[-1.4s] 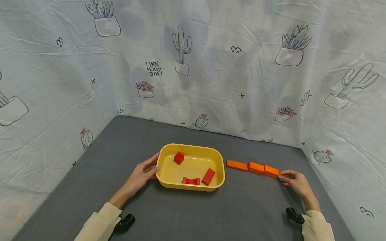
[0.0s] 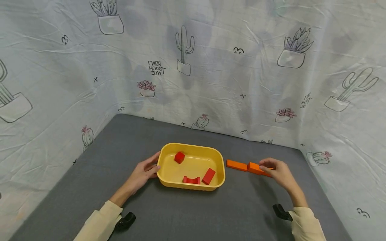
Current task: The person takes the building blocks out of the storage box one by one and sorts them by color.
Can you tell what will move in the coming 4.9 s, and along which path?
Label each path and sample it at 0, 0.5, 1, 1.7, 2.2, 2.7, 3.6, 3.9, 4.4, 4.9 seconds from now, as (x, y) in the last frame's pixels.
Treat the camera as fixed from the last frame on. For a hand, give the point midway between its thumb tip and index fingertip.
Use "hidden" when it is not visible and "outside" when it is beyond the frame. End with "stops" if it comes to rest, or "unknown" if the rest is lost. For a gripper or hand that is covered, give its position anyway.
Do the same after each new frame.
red rectangular block: (209, 176) (209, 176) (209, 176) (209, 176) (208, 177) (206, 176) (208, 171) (210, 170) (215, 168) (222, 166)
right hand: (259, 167) (244, 166) (223, 164) (209, 171) (206, 173) (206, 176) (207, 173) (210, 173) (215, 171) (223, 168)

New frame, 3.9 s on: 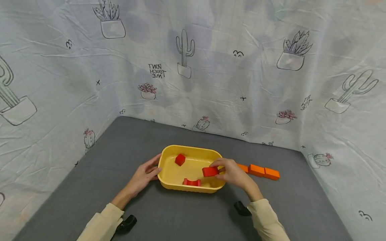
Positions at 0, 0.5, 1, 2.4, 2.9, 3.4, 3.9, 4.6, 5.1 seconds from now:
red rectangular block: (210, 171) (216, 170) (222, 168) (236, 178) stops
right hand: (210, 175) (216, 173) (224, 169) (236, 180) (236, 181) (234, 181) (230, 178) (215, 175) (205, 178)

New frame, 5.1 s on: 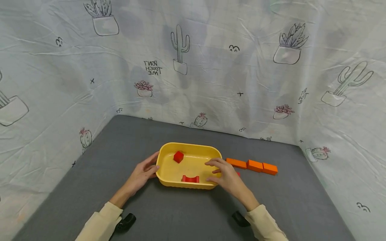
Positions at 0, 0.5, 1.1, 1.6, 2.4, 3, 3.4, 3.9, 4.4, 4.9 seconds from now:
red arch block: (191, 179) (191, 179) (191, 179) (192, 178) (195, 172) (213, 170) (227, 168) (245, 172) (253, 175) (251, 177)
right hand: (203, 175) (195, 179) (190, 180) (192, 180) (196, 174) (214, 171) (228, 169) (245, 174) (253, 176) (252, 179)

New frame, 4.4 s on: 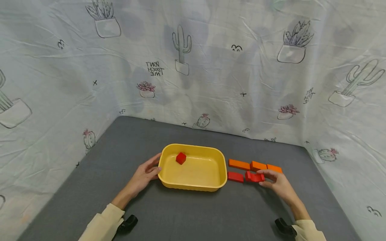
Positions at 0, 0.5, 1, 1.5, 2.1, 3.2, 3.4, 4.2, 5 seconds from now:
right hand: (256, 178) (255, 181) (256, 181) (257, 179) (255, 175) (229, 162) (222, 162) (195, 162) (184, 160)

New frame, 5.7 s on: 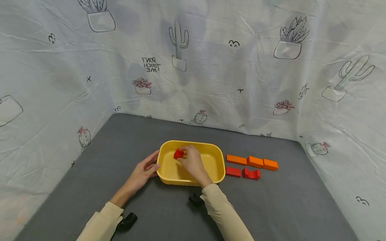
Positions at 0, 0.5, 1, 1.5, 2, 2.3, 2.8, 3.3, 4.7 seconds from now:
small red cube: (179, 155) (178, 155) (181, 151) (196, 152) (204, 155) (213, 155) (223, 158) (244, 161) (265, 176)
right hand: (176, 156) (176, 156) (179, 153) (194, 153) (203, 157) (213, 157) (224, 159) (245, 163) (265, 179)

